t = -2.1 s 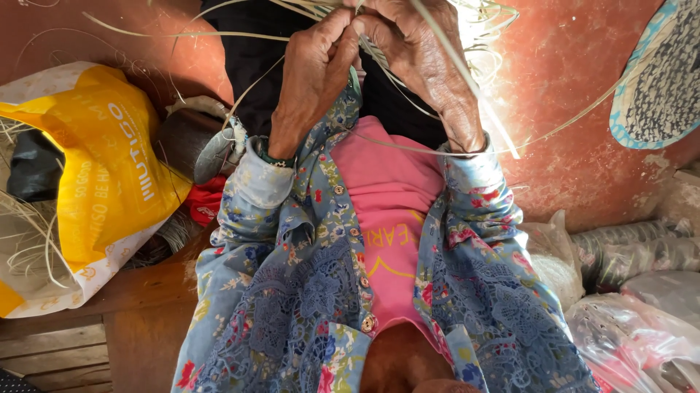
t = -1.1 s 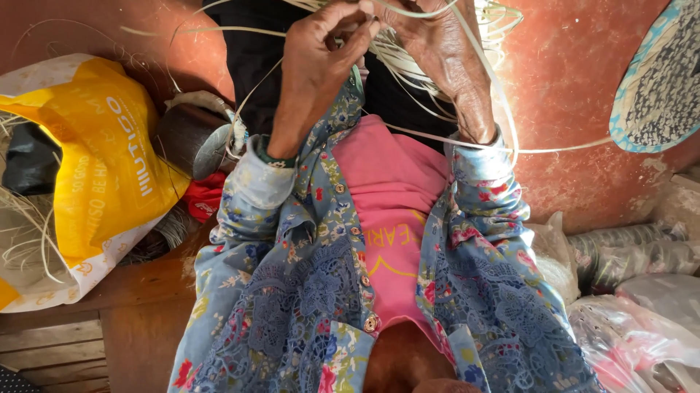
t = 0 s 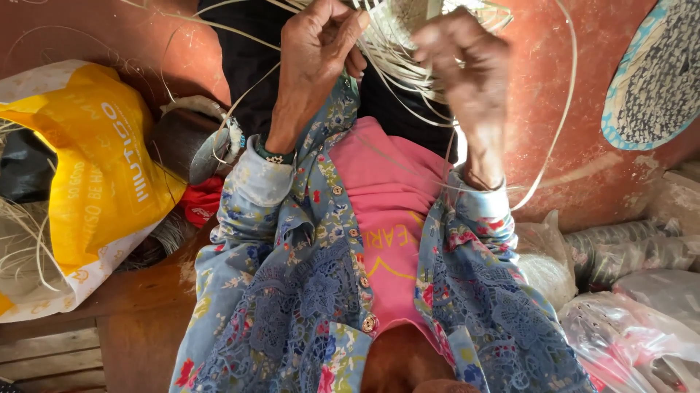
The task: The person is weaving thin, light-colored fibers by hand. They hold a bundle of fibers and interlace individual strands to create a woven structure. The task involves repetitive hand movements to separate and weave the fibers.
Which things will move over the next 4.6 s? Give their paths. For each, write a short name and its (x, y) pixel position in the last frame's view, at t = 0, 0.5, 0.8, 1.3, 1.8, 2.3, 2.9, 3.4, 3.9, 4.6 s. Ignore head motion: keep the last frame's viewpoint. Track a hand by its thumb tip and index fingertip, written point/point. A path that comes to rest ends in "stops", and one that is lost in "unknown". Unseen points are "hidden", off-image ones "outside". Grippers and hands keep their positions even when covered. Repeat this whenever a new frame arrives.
partly woven pale fiber piece with loose strands: (400, 22) (393, 24) (392, 22) (390, 31) outside (388, 8) outside outside outside outside
left hand: (364, 23)/(365, 28) (362, 31)/(368, 27) (363, 26)/(364, 22) (366, 21)/outside (368, 18)/(363, 20) (364, 33)/(357, 29) outside outside outside outside
right hand: (422, 38)/(420, 37) (391, 38)/(396, 40) (388, 39)/(379, 34) (392, 36)/(383, 33) (377, 24)/(386, 36) outside/(394, 12) outside unknown

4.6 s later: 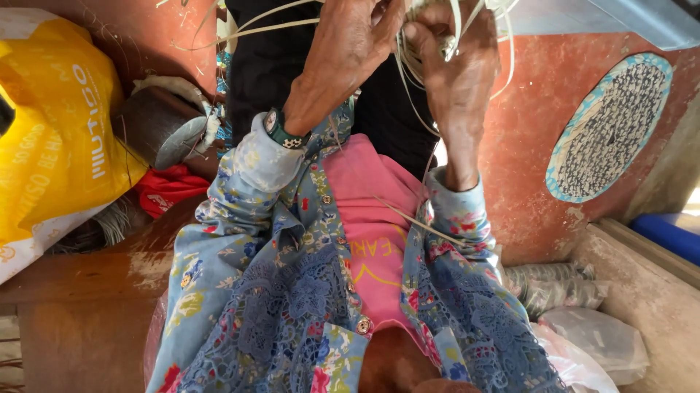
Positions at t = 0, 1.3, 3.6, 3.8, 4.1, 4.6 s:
partly woven pale fiber piece with loose strands: (424, 20) (427, 20) (432, 28) (434, 27) (440, 26) (434, 24)
left hand: outside/(394, 13) outside/(398, 18) outside/(399, 5) outside/(402, 8) (423, 2)/(391, 29) (417, 4)/(399, 23)
right hand: (409, 26)/(434, 22) (421, 38)/(426, 41) (457, 26)/(458, 18) (452, 19)/(449, 35) (431, 33)/(454, 86) (428, 34)/(420, 28)

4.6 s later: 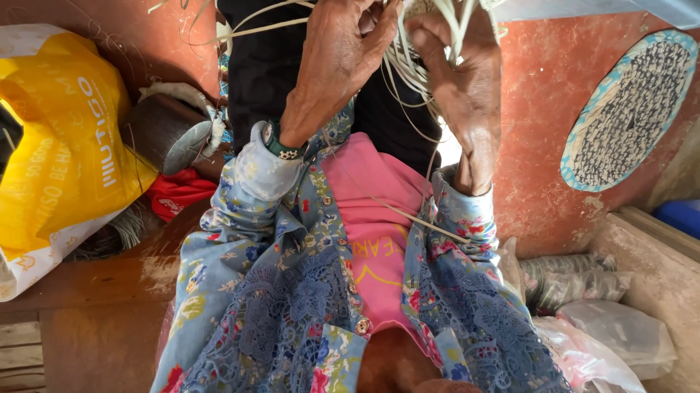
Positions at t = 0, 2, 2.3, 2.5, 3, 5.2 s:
left hand: (401, 2)/(383, 23) (396, 11)/(388, 15) (386, 8)/(381, 4) (384, 7)/(391, 2) (392, 7)/outside (387, 11)/outside

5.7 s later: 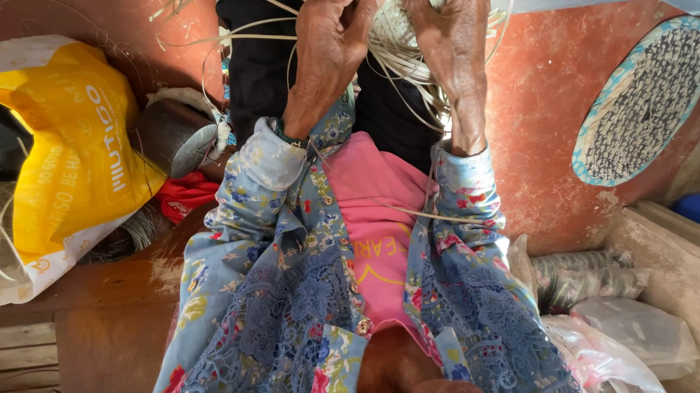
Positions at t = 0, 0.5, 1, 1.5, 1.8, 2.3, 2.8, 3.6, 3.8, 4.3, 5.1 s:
partly woven pale fiber piece with loose strands: (396, 24) (400, 22) (403, 27) (438, 27) (429, 21) (435, 7) (419, 13) (409, 16) (410, 15) (410, 21) (412, 21)
left hand: (378, 5)/outside outside (391, 13)/outside (417, 16)/(384, 26) (395, 12)/(370, 23) outside outside (399, 17)/(387, 10) (398, 17)/(388, 13) (397, 22)/(386, 19) (392, 18)/outside

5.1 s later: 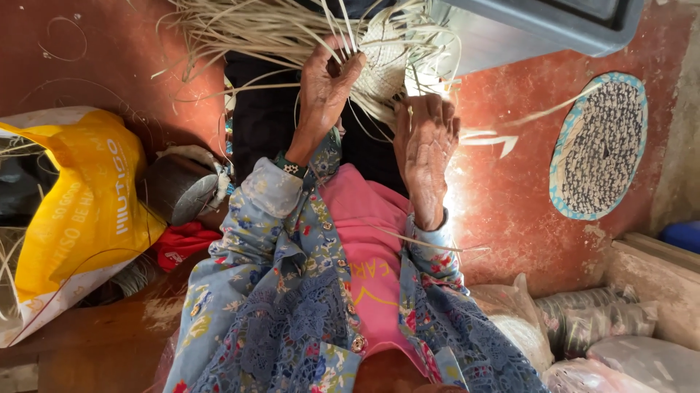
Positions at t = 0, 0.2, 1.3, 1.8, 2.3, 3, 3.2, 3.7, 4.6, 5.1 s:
partly woven pale fiber piece with loose strands: (378, 61) (378, 59) (382, 60) (372, 41) (378, 41) (364, 53) (367, 55) (362, 60) (360, 51) (358, 48)
left hand: (364, 60)/(355, 46) (363, 57)/(356, 45) (364, 49)/(356, 58) (365, 48)/(363, 47) (367, 64)/(353, 52) (352, 57)/(343, 65) (352, 65)/(353, 70) (349, 63)/(346, 70) (345, 61)/(344, 67) (346, 58)/(346, 67)
right hand: (402, 107)/(405, 111) (400, 88)/(388, 79) (317, 142)/(301, 125) (375, 40)/(370, 37) (379, 43)/(369, 43) (366, 46)/(363, 37) (378, 43)/(373, 38) (369, 45)/(374, 42) (368, 38)/(370, 35) (369, 38)/(367, 38)

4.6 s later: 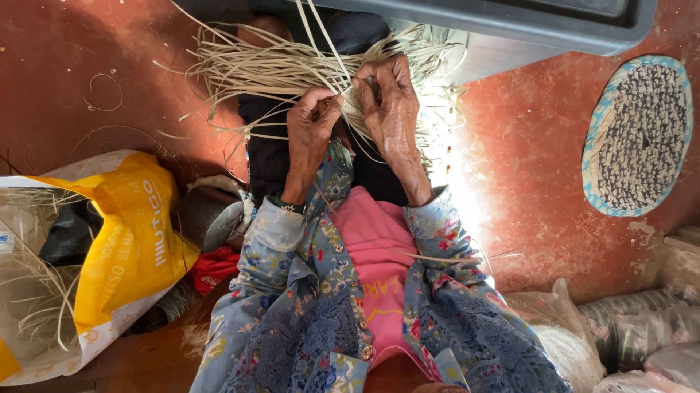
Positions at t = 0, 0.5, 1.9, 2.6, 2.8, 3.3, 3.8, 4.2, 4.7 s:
partly woven pale fiber piece with loose strands: (352, 90) (349, 88) (351, 91) (336, 87) (329, 88) (342, 104) (350, 104) (349, 105) (352, 98)
left hand: (340, 99)/(340, 105) (339, 98)/(340, 106) (335, 105)/(337, 105) (334, 107)/(337, 114) (333, 107)/(330, 124) (331, 112)/(337, 109) (330, 109)/(336, 112) (334, 106)/(337, 117) (333, 106)/(332, 111)
right hand: (357, 79)/(359, 76) (358, 79)/(357, 79) (359, 82)/(358, 83) (344, 95)/(340, 92) (333, 103)/(331, 99) (322, 96)/(323, 95) (360, 115)/(359, 124) (356, 127)/(356, 131) (352, 119)/(359, 121)

